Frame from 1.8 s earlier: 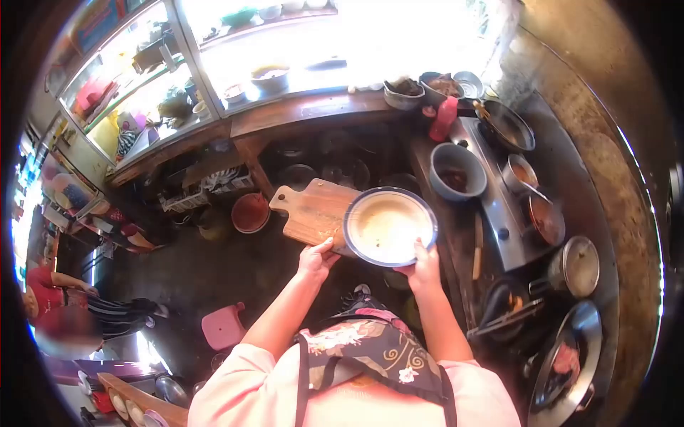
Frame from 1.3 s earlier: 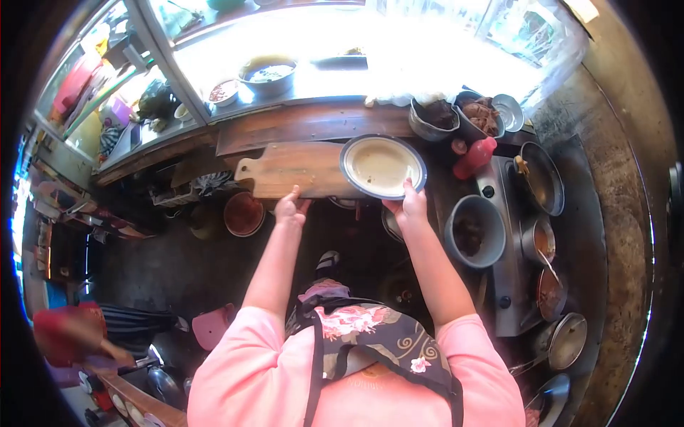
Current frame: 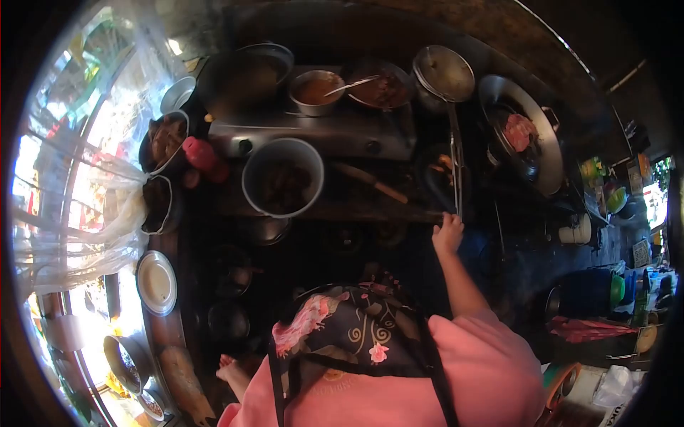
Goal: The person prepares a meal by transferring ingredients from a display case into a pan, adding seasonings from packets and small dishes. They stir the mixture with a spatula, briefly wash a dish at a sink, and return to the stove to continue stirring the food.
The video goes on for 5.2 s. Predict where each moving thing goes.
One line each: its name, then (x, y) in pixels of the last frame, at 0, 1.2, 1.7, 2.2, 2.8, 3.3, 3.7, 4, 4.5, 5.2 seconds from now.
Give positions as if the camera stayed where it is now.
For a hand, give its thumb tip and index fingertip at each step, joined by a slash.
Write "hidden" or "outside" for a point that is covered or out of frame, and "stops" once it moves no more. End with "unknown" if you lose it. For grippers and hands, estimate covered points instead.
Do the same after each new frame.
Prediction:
metal tongs: (457, 176) (380, 46) (370, 45) (365, 43) (350, 42) (383, 42) (363, 52) (381, 46) (357, 43) (450, 103)
left hand: (218, 373)/(223, 363) (250, 249)/(254, 251) (254, 279)/(250, 282) (257, 260)/(256, 262) (258, 260)/(254, 260) (262, 275)/(259, 273) (262, 264)/(260, 264) (263, 274)/(261, 271) (260, 257)/(257, 256) (257, 255)/(256, 255)
right hand: (439, 228)/(445, 212) (414, 57)/(405, 43) (399, 56)/(390, 45) (385, 57)/(381, 45) (370, 58)/(366, 46) (400, 56)/(398, 46) (391, 68)/(386, 56) (402, 59)/(400, 50) (382, 54)/(379, 43) (457, 145)/(461, 127)

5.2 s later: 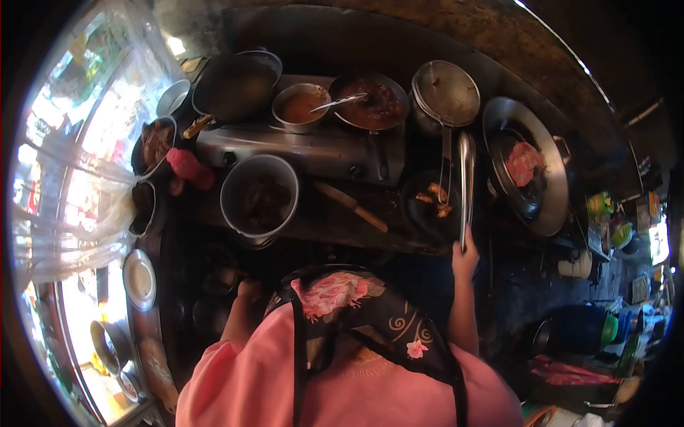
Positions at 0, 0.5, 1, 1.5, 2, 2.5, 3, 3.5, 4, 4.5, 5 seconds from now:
metal tongs: (466, 190) (436, 190) (429, 219) stops
pink plastic bottle: (190, 169) (190, 169) (190, 169) (184, 170) (194, 184) (383, 237) (554, 265) (566, 248) (599, 229) (377, 252) (327, 231)
left hand: (255, 289)/(254, 288) (238, 249)/(233, 249) (197, 202)/(179, 208) (208, 173)/(180, 181) (210, 181)/(182, 183) (369, 275)/(369, 226) (432, 293)/(429, 277) (329, 325)/(324, 322) (324, 320)/(319, 321) (239, 331)/(234, 331) (246, 353)/(242, 353)
right hand: (458, 242)/(467, 225) (444, 227)/(446, 219) (302, 258)/(303, 257) (302, 257)/(303, 256) (313, 260)/(314, 259) (351, 268)/(393, 227) (544, 269)/(557, 273) (561, 244)/(568, 248) (592, 223)/(603, 223) (364, 264)/(380, 235) (317, 241)/(338, 218)

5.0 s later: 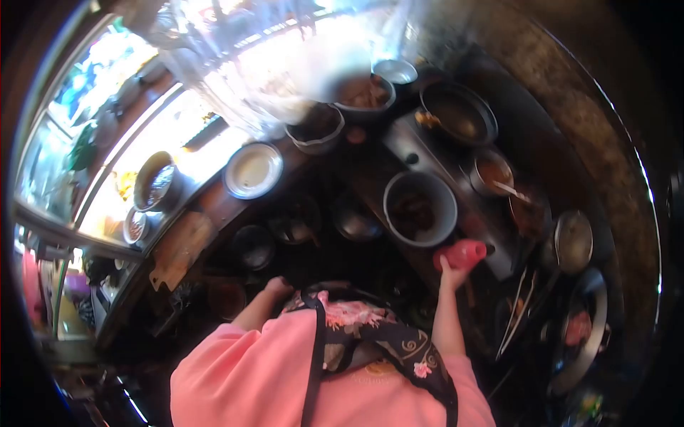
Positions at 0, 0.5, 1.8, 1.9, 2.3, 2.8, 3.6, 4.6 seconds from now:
bowl of brown crumbled seasoning on a saucer: hidden hidden (275, 9) (275, 10) (268, 9) (261, 51) (341, 303) (507, 409)
small golden spoon: hidden hidden hidden hidden hidden (273, 13) (352, 347) outside
sheer white curtain: (273, 64) (273, 64) outside outside outside outside (241, 165) (241, 165)
left hand: (292, 290)/(287, 287) (266, 201)/(249, 181) (276, 10)/(279, 9) (273, 13)/(273, 15) (260, 25)/(266, 25) (231, 81)/(240, 68) (302, 307)/(319, 289) (498, 403)/(505, 398)
right hand: (442, 258)/(470, 254) (415, 261)/(416, 259) outside outside outside outside (364, 356)/(369, 348) outside

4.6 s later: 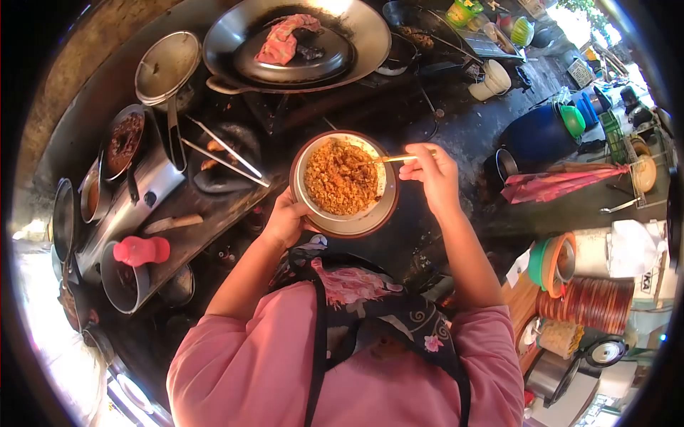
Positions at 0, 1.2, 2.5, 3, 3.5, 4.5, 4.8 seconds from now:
bowl of brown crumbled seasoning on a saucer: (342, 179) (442, 54) (422, 41) (426, 42) (429, 32) (447, 6) outside
small golden spoon: (390, 159) (451, 52) (429, 24) (440, 9) (409, 28) outside outside
left hand: (314, 205)/(316, 184) (429, 73)/(420, 67) (416, 60)/(405, 55) (423, 66)/(410, 61) (443, 50)/(423, 50) (466, 19)/(463, 18) outside
right hand: (420, 147)/(412, 150) (466, 45)/(461, 47) (433, 24)/(432, 24) (464, 5)/(458, 6) (414, 8)/(400, 17) outside outside

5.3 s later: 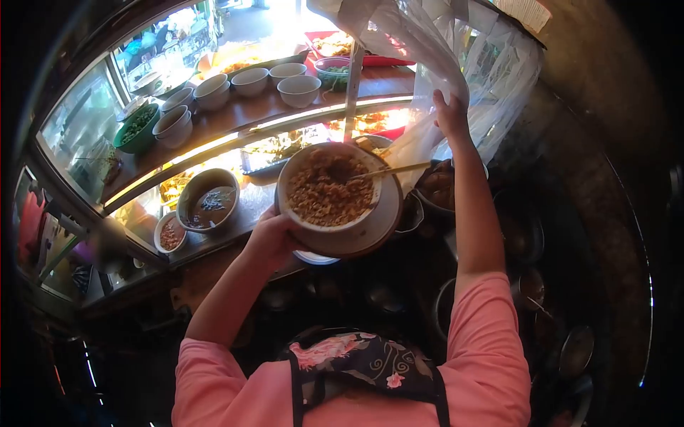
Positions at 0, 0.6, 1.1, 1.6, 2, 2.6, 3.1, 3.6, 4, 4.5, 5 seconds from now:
bowl of brown crumbled seasoning on a saucer: (332, 192) (396, 79) (383, 54) (378, 48) (378, 48) (378, 48) hidden hidden hidden hidden hidden
small golden spoon: (387, 171) (433, 75) hidden hidden hidden hidden hidden hidden hidden hidden hidden
sheer white curtain: (449, 69) (445, 50) (429, 49) (433, 30) (397, 16) (389, 15) (397, 47) (374, 70) (370, 42) (350, 84) (350, 84)
clear round tub of seasoning packets: hidden hidden hidden hidden hidden hidden hidden hidden hidden (321, 146) (341, 255)
green seasoning packet: hidden hidden hidden hidden hidden hidden hidden hidden hidden (319, 142) (333, 250)
left hand: (300, 215)/(304, 195) (377, 94)/(386, 94) (396, 69)/(397, 65) (474, 49)/(455, 37) (472, 48)/(451, 35) (375, 87)/(371, 65) (339, 139)/(341, 119) (336, 133)/(338, 111) (353, 95)/(352, 80) (306, 148)/(321, 151) (320, 265)/(337, 249)
right hand: (433, 92)/(441, 81) (454, 74)/(448, 71) (425, 78)/(430, 66) (382, 78)/(391, 64) (426, 57)/(435, 48) (460, 56)/(468, 50) (464, 63)/(472, 58) (433, 70)/(442, 60) (399, 69)/(407, 53) (335, 167)/(330, 159) (342, 274)/(347, 267)

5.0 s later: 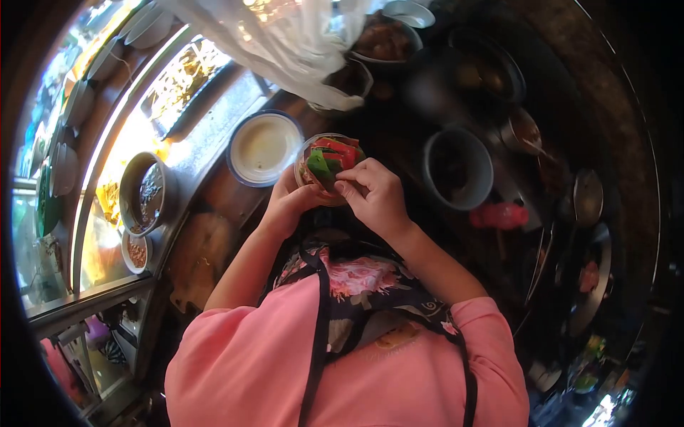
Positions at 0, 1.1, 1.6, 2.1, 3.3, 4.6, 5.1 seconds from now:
clear round tub of seasoning packets: (330, 167) (556, 374) (579, 382) (582, 392) (600, 385) (602, 384) (605, 388)
green seasoning packet: (323, 165) (560, 390) (605, 376) (608, 348) (607, 387) (601, 384) (607, 385)
red seasoning packet: hidden (557, 372) (580, 381) (583, 391) (601, 384) (620, 372) (604, 394)
left hand: (316, 186)/(321, 162) (556, 374)/(554, 367) (580, 384)/(578, 376) (582, 398)/(581, 387) (598, 389)/(599, 381) (599, 389)/(600, 381) (601, 396)/(604, 383)
right hand: (341, 185)/(343, 176) (557, 397)/(557, 394) (603, 381)/(604, 381) (612, 347)/(611, 346) (599, 394)/(602, 393) (621, 374)/(624, 370) (608, 393)/(610, 392)

